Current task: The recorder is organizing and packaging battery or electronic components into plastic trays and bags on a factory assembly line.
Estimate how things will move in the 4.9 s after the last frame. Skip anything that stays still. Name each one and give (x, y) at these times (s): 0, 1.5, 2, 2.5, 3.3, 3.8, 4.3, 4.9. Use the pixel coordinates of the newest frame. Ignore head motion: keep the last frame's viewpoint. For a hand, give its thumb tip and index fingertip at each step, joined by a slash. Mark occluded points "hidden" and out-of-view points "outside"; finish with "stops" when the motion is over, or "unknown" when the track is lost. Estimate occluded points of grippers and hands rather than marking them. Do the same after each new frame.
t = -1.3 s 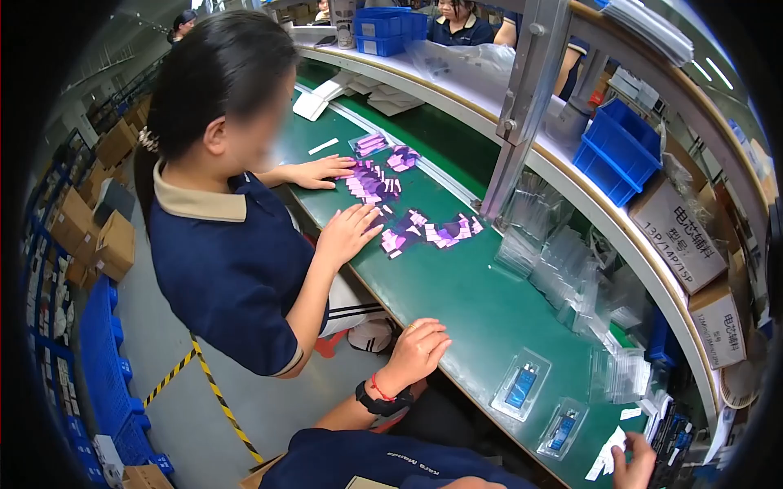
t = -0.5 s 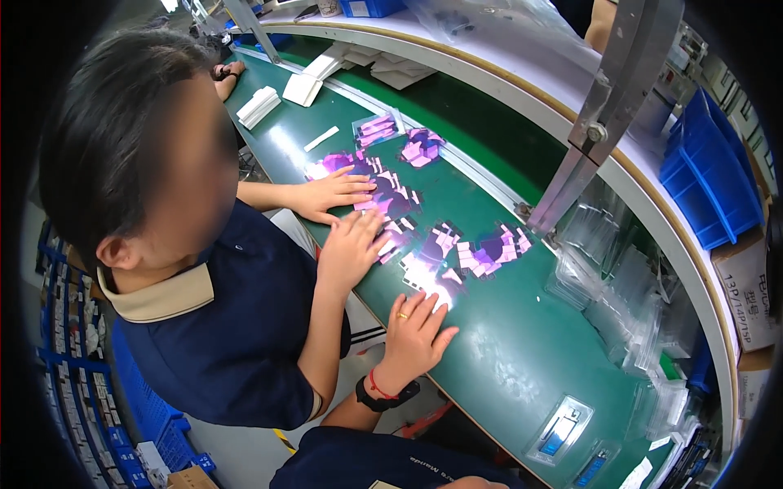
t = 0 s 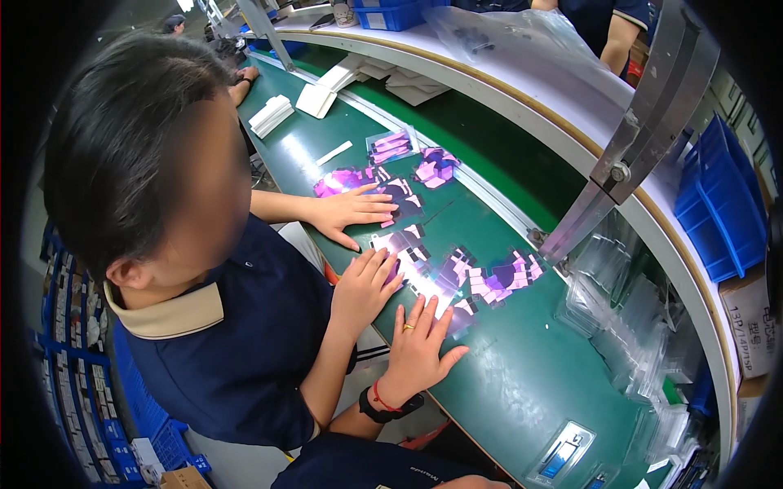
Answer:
purple adhesive film sheet: (455, 318) (516, 333) stops
left hand: (464, 351)/(449, 311) (484, 372)/(485, 332) (458, 342)/(440, 303) (462, 342)/(445, 302) (463, 341)/(454, 306) unknown

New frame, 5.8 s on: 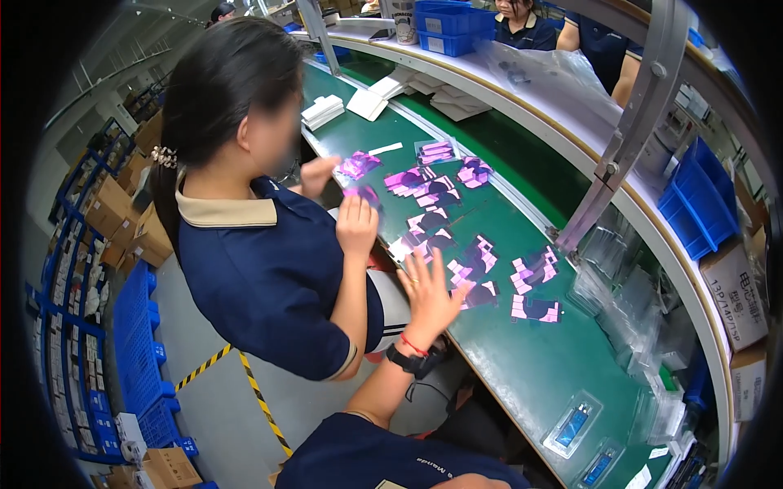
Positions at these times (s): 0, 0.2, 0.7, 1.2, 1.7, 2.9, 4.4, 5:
open cardboard supply box: hidden hidden hidden hidden (736, 388) (728, 424) (733, 403) (733, 403)
clear plastic parts bag with white label: hidden hidden hidden hidden hidden hidden (740, 397) (725, 386)
left hand: (467, 285)/(432, 251) (449, 269)/(415, 239) (456, 266)/(437, 232) (601, 353)/(620, 318) (681, 422)/(693, 395) unknown

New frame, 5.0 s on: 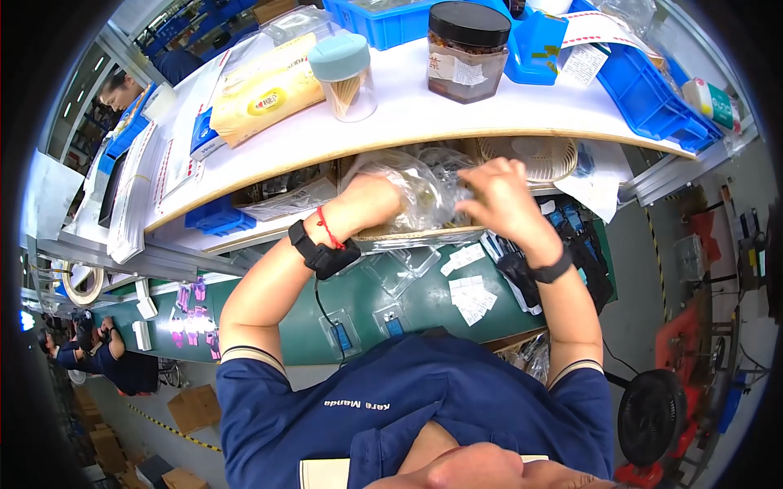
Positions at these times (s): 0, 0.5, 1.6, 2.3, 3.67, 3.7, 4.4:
clear plastic parts bag with white label: (414, 189) (409, 192) (403, 196) (401, 183) (400, 200) stops
small dark flex strip: hidden hidden hidden (373, 195) (341, 343) (341, 341) hidden
left hand: (396, 207)/(406, 199) (416, 206)/(423, 200) (408, 206)/(414, 199) (363, 204)/(363, 198) (341, 346)/(340, 341) stops
right hand: (463, 200)/(464, 181) (450, 186)/(450, 184) (450, 177)/(450, 175) (450, 173)/(449, 172) (401, 336)/(404, 336) (400, 336)/(404, 336) (397, 330)/(403, 331)

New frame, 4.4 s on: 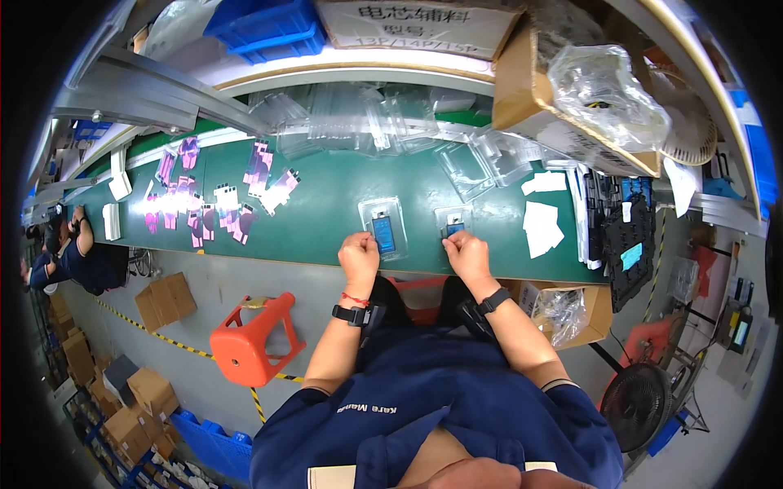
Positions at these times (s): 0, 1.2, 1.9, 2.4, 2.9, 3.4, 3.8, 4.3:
clear plastic parts bag with white label: (606, 98) (606, 98) (606, 98) (604, 116) (582, 107) (575, 112) stops
left hand: (369, 239)/(368, 237) (563, 59)/(558, 47) (562, 51)/(547, 42) (546, 129)/(561, 131) (518, 60)/(523, 62) (522, 91)/(550, 89) (553, 73)/(551, 74) (577, 82)/(572, 81)
right hand: (445, 241)/(451, 244) (554, 146)/(557, 138) (563, 155)/(570, 147) (595, 122)/(589, 93) (595, 119)/(595, 112) (604, 137)/(604, 141) (592, 150)/(588, 154) (592, 127)/(583, 110)

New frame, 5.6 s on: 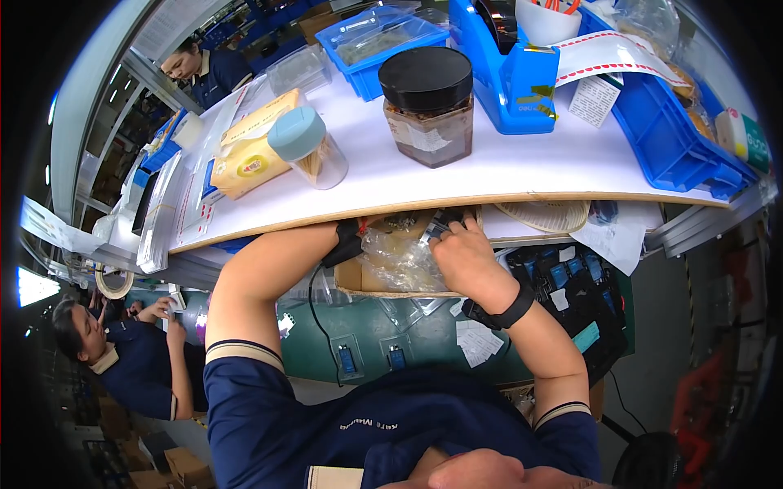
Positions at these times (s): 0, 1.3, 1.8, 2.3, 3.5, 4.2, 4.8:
clear plastic bag of dark parts: (440, 226) (444, 221) (443, 216) hidden hidden hidden (461, 226)
small dark flex strip: hidden hidden hidden (359, 222) (411, 342) hidden hidden
left hand: (412, 185)/(410, 184) (397, 168)/(395, 172) (361, 184)/(360, 187) (356, 215)/(353, 218) (358, 352)/(352, 352) (419, 258)/(427, 248) (452, 210)/(443, 204)
right hand: (450, 259)/(446, 252) (449, 258)/(445, 252) (451, 254)/(446, 249) (437, 258)/(422, 235) (407, 350)/(413, 343) (467, 231)/(456, 215) (472, 270)/(472, 270)

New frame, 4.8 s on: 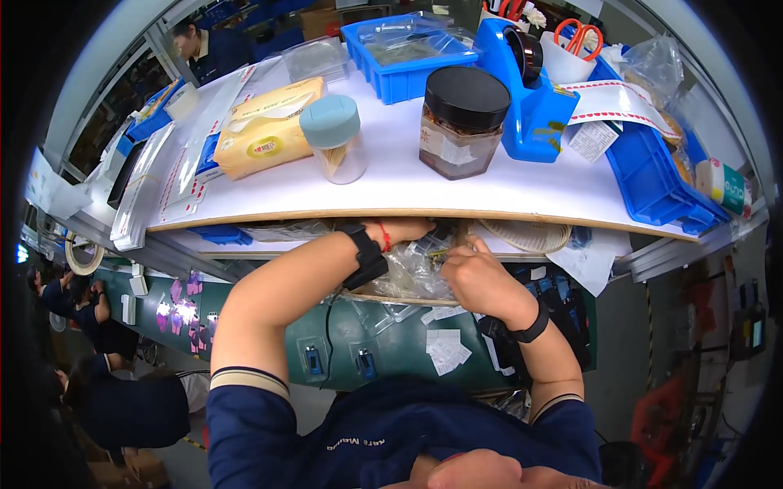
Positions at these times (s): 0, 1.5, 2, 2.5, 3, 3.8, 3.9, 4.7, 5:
clear plastic parts bag with white label: (410, 275) (410, 275) (403, 279) (407, 277) (374, 277) stops
clear plastic bag of dark parts: (447, 238) (436, 235) (402, 239) (390, 236) (385, 231) (410, 231) (410, 230) (400, 219) (385, 217)
left hand: (437, 222)/(428, 214) (412, 261)/(408, 251) (384, 203)/(388, 190) (387, 201)/(391, 189) (383, 197)/(388, 187) (396, 247)/(407, 238) (393, 243)/(405, 234) (385, 225)/(385, 214) (372, 219)/(369, 211)
right hand: (456, 281)/(456, 281) (451, 243)/(459, 229) (431, 254)/(427, 229) (433, 263)/(421, 249) (436, 284)/(422, 276) (410, 220)/(413, 209) (409, 221)/(411, 211) (416, 217)/(417, 212) (412, 238)/(410, 231)

